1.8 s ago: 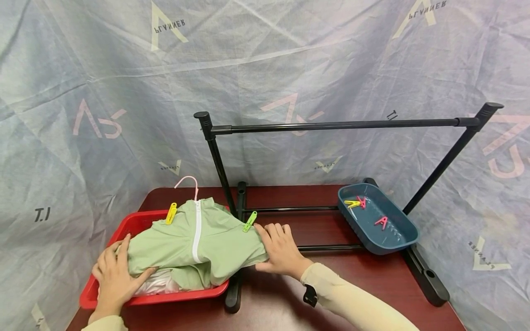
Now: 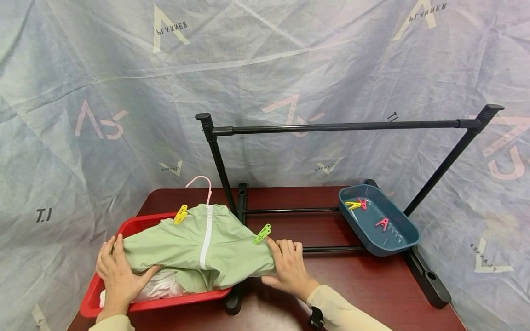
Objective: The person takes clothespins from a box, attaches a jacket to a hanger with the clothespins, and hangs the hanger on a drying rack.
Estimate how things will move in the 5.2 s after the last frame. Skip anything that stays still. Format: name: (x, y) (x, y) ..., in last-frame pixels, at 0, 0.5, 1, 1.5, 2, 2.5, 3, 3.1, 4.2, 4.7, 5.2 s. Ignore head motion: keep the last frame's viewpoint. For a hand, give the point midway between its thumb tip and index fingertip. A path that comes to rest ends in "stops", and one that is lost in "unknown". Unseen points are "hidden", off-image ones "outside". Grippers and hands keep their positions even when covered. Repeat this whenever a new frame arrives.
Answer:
green jacket pinned on a pink hanger: (204, 247) (205, 247) (206, 247) (208, 246) (211, 245) (214, 242) (220, 238) (220, 238) (228, 234) stops
left hand: (139, 251) (134, 252) (132, 253) (130, 252) (131, 253) (136, 254) (146, 257) (148, 258) (165, 266) (166, 271) (170, 276)
right hand: (265, 259) (266, 261) (267, 263) (269, 264) (274, 265) (279, 264) (284, 261) (284, 261) (289, 258) stops

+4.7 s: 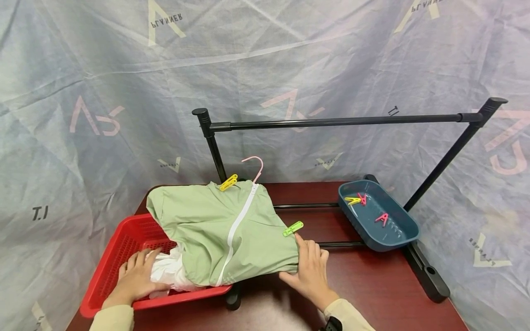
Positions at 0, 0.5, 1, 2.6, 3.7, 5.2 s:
left hand: (166, 268) (170, 273) (171, 274) (172, 269) (163, 262) (157, 257)

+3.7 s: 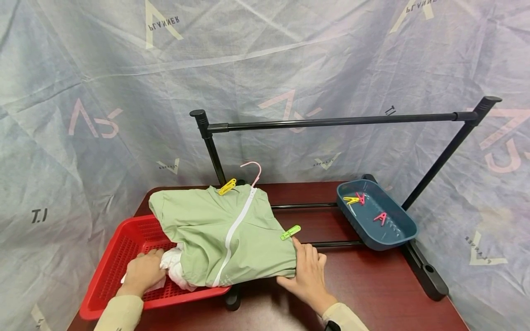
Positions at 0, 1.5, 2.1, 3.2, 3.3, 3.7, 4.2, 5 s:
green jacket pinned on a pink hanger: (227, 234) (229, 232) (233, 229) (246, 223) (247, 222) (254, 218) (262, 213) (271, 213)
white garment: (171, 267) (171, 262) (175, 258) (189, 254) (191, 253) (197, 251) (204, 251) (214, 249)
left hand: (162, 263) (156, 258) (158, 253) (169, 247) (169, 247) (173, 245) (177, 242) (192, 236)
right hand: (287, 259) (290, 257) (296, 252) (311, 247) (312, 246) (319, 244) (327, 241) (335, 243)

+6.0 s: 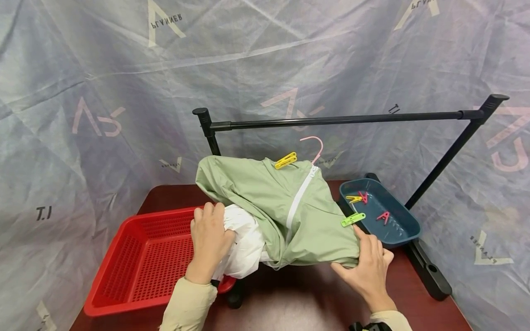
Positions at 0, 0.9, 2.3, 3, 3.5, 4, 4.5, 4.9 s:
green jacket pinned on a pink hanger: (285, 210) (299, 210) (323, 206) (322, 208) (321, 213) (318, 215) stops
white garment: (242, 242) (259, 241) (290, 242) (301, 257) (302, 263) (298, 267) stops
left hand: (222, 226) (247, 224) (284, 224) (290, 229) (296, 236) stops
right hand: (346, 245) (357, 251) (370, 255) (365, 256) (362, 260) (360, 261) stops

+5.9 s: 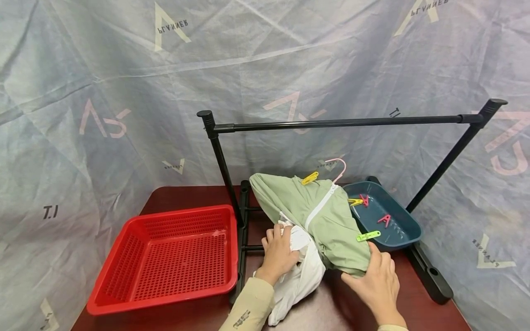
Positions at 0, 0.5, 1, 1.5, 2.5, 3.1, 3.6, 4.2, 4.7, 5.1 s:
green jacket pinned on a pink hanger: (316, 218) (313, 221) (313, 221) (313, 221) (324, 215) stops
white garment: (298, 270) (299, 274) (298, 274) (298, 273) (294, 269) (288, 268) (285, 268) (280, 268) stops
left hand: (294, 241) (292, 244) (290, 244) (290, 240) (283, 234) (277, 231) (273, 231) (269, 225) (255, 218) (248, 213)
right hand: (359, 259) (360, 259) (355, 258) (359, 249) (370, 242) (372, 241) stops

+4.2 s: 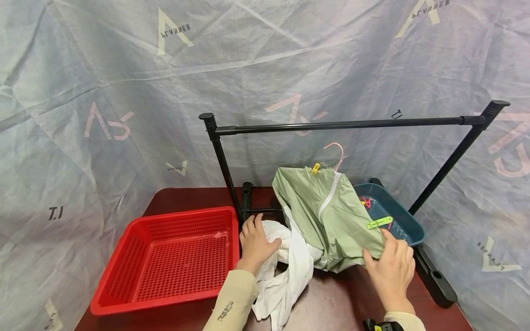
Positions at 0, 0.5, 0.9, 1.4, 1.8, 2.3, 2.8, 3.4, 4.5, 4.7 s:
left hand: (270, 227) (257, 219) (250, 214) (242, 206) (237, 196) (234, 188) (230, 178) stops

